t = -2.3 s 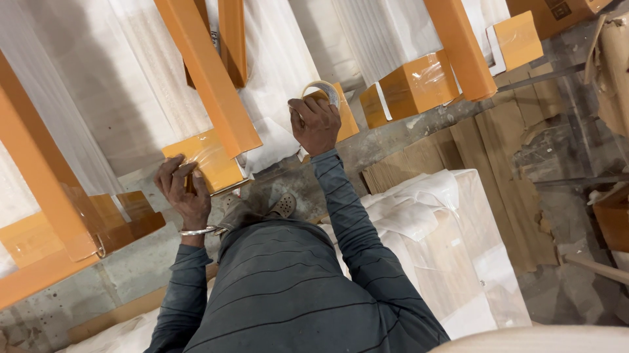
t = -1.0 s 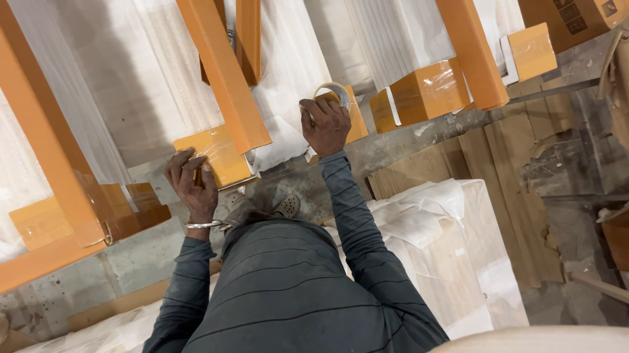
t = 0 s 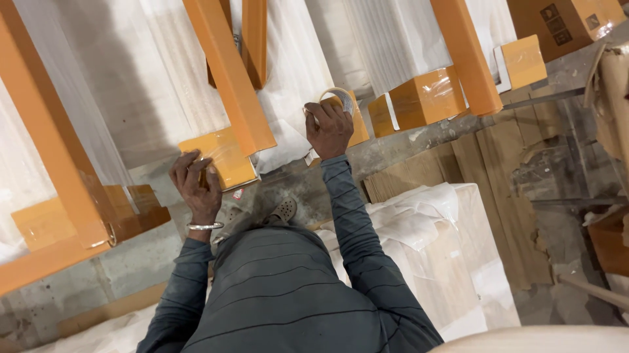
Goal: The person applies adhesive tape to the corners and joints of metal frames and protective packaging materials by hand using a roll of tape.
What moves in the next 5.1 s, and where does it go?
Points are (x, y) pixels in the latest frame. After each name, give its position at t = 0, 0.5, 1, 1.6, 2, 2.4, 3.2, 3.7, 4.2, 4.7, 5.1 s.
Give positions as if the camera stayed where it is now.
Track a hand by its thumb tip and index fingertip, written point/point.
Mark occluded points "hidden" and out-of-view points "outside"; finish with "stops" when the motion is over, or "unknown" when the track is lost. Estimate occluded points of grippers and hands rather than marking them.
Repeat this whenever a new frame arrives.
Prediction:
thin, nearly used-up clear tape roll: (336, 104) (328, 101) (322, 98) (322, 95) (318, 99) stops
left hand: (211, 167)/(209, 162) (208, 171)/(204, 161) (203, 173)/(197, 158) (201, 172)/(195, 157) (198, 175)/(191, 158) stops
right hand: (310, 110)/(309, 106) (303, 104)/(301, 101) (297, 97)/(297, 93) stops

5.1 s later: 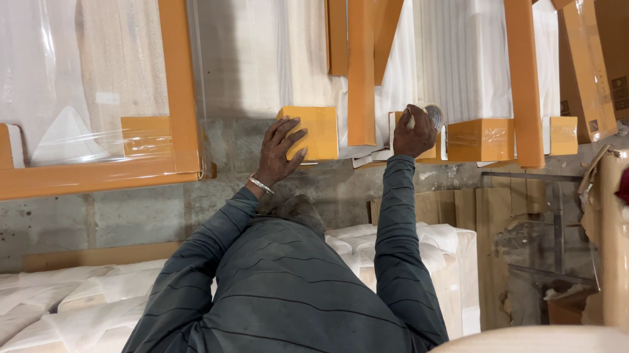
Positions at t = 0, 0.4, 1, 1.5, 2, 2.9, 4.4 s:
thin, nearly used-up clear tape roll: (429, 119) (430, 118) (428, 118) (417, 85) (407, 85) (404, 83) (385, 92)
short orange cardboard edge protector: (386, 35) (386, 35) (386, 35) (386, 35) (386, 35) (374, 37) (262, 141)
left hand: (305, 150)/(304, 132) (305, 149)/(304, 131) (304, 149)/(304, 132) (305, 149)/(304, 131) (304, 149)/(303, 131) (302, 150)/(300, 131) (281, 170)/(276, 149)
right hand: (410, 110)/(410, 108) (410, 109)/(411, 108) (408, 111)/(409, 109) (400, 90)/(411, 63) (378, 82)/(396, 60) (390, 70)/(383, 63) (376, 104)/(384, 98)

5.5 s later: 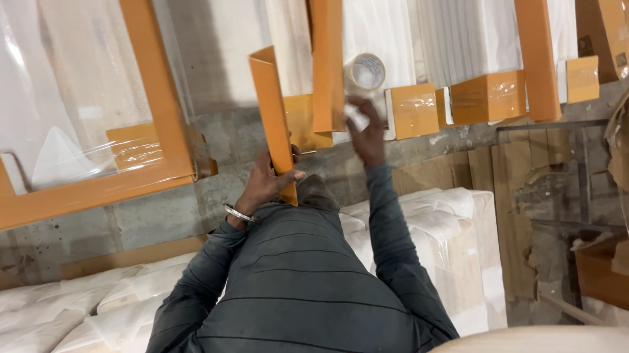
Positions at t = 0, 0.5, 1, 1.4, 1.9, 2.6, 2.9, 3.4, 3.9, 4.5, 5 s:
short orange cardboard edge protector: (274, 123) (413, 143) (509, 144) (448, 129) (452, 130) (410, 150) (423, 145) (406, 149) (413, 147) (417, 145) (445, 124)
left hand: (303, 174)/(291, 136) (372, 195)/(368, 147) (449, 163)/(464, 129) (443, 148)/(458, 90) (440, 136)/(456, 98) (446, 148)/(460, 109) (434, 143)/(455, 107) (436, 142)/(452, 107) (427, 140)/(450, 108) stops
right hand: (343, 117)/(349, 99) (369, 178)/(378, 150) (454, 159)/(480, 146) (396, 141)/(417, 115) (402, 125)/(396, 111) (379, 122)/(363, 122) (383, 119)/(369, 117) (384, 124)/(371, 125) (392, 132)/(384, 130) (393, 124)/(384, 121) (432, 46)/(421, 45)

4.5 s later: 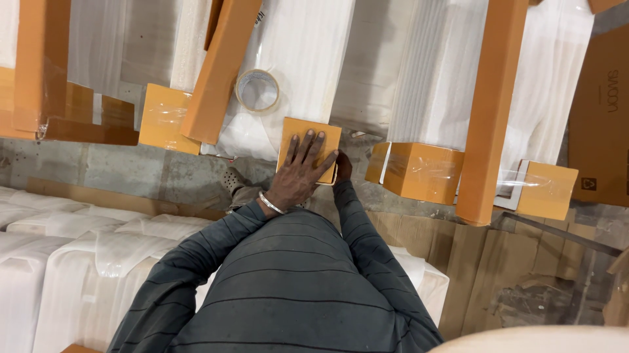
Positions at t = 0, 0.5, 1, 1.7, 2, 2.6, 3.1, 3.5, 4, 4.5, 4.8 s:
short orange cardboard edge protector: (333, 179) (331, 167) (331, 167) (331, 167) (331, 167) (331, 167) (331, 167) (331, 167) (331, 167) hidden hidden
full pale yellowish tape roll: hidden hidden hidden outside outside (357, 116) (306, 195) (285, 173) (283, 174) (214, 171) (224, 167)
short orange cardboard edge protector: (213, 24) (213, 24) (213, 24) (213, 24) (213, 24) hidden hidden hidden hidden outside outside
left hand: (320, 180)/(336, 151) (317, 177)/(337, 147) (318, 170)/(337, 144) (314, 164)/(335, 136) (313, 168)/(333, 144) (309, 156)/(333, 131) (322, 166)/(341, 135) (294, 193)/(292, 183) (284, 183)/(281, 168) (205, 177)/(196, 169) (219, 174)/(208, 161)
right hand: (340, 151)/(334, 146) (374, 85)/(372, 81) (389, 38)/(388, 36) outside outside (364, 124)/(361, 119) (311, 191)/(321, 172) (301, 176)/(312, 159) (297, 178)/(300, 179) (212, 4)/outside outside

